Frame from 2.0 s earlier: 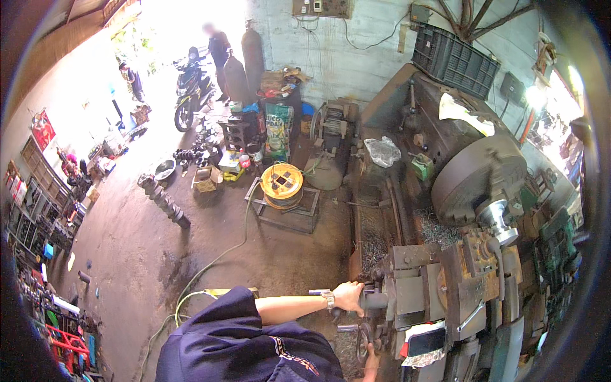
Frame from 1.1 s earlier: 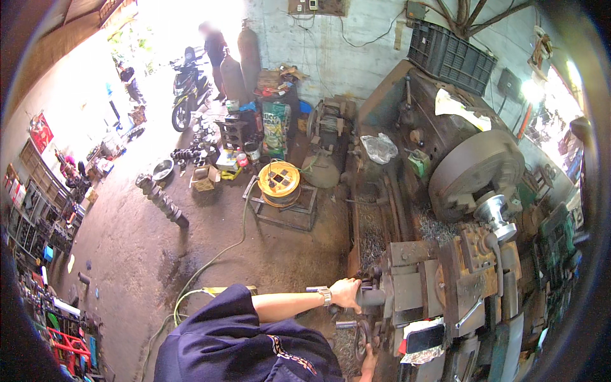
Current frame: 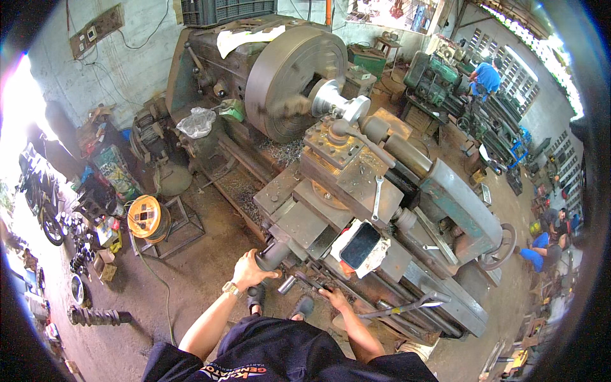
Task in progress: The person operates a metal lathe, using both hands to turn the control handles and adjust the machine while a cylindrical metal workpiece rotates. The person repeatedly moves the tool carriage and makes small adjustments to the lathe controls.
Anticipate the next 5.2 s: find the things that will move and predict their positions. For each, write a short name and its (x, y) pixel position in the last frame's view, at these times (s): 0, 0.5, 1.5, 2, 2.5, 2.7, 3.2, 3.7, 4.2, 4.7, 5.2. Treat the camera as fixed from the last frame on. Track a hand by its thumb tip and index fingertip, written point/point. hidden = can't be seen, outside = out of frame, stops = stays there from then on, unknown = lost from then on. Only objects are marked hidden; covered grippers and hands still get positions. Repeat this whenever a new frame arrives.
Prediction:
left hand: (277, 277)/(253, 249) (276, 277)/(254, 250) (276, 277)/(253, 250) (280, 276)/(260, 253) (282, 273)/(261, 248) (282, 273)/(260, 249) (283, 272)/(261, 248) (277, 273)/(256, 250) (268, 240)/(263, 248) (274, 242)/(271, 249) (279, 250)/(276, 258)

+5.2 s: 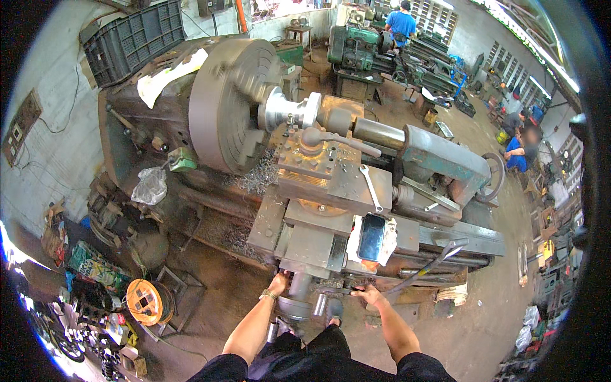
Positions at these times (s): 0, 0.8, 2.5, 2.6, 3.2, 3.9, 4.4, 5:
right hand: (351, 295)/(353, 289) (355, 293)/(353, 289) (331, 293)/(352, 287) (331, 293)/(352, 287) (332, 293)/(355, 287) stops

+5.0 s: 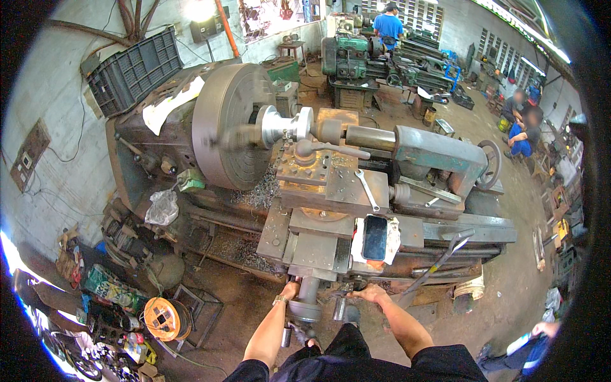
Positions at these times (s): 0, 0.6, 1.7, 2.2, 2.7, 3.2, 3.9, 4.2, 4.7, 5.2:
left hand: (302, 280)/(302, 283) (300, 279)/(299, 281) (301, 280)/(299, 281) (304, 280)/(301, 281) (290, 287)/(285, 290) (318, 315)/(282, 304) (293, 325)/(266, 320) (289, 340)/(276, 337) (309, 339)/(302, 343) (303, 340)/(292, 348)

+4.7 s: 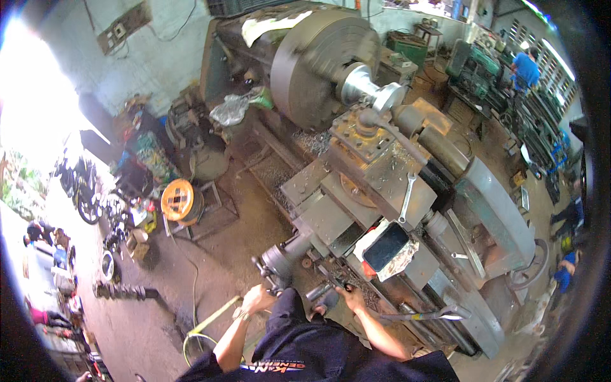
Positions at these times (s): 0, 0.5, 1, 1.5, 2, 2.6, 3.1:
carriage handwheel with shiny handle: (335, 280) (337, 279) (339, 280) (353, 290) (350, 292) (349, 293) (339, 288)
left hand: (272, 289)/(265, 289) (267, 287)/(255, 286) (263, 286)/(261, 276) (257, 105)/(247, 94) (269, 104)/(255, 98) (257, 86)/(259, 78) (231, 55)/(228, 44)
right hand: (337, 288)/(346, 287) (337, 288)/(344, 286) (342, 288)/(348, 289) (353, 295)/(359, 293) (350, 296)/(357, 297) (344, 296)/(351, 293) (334, 289)/(346, 292)

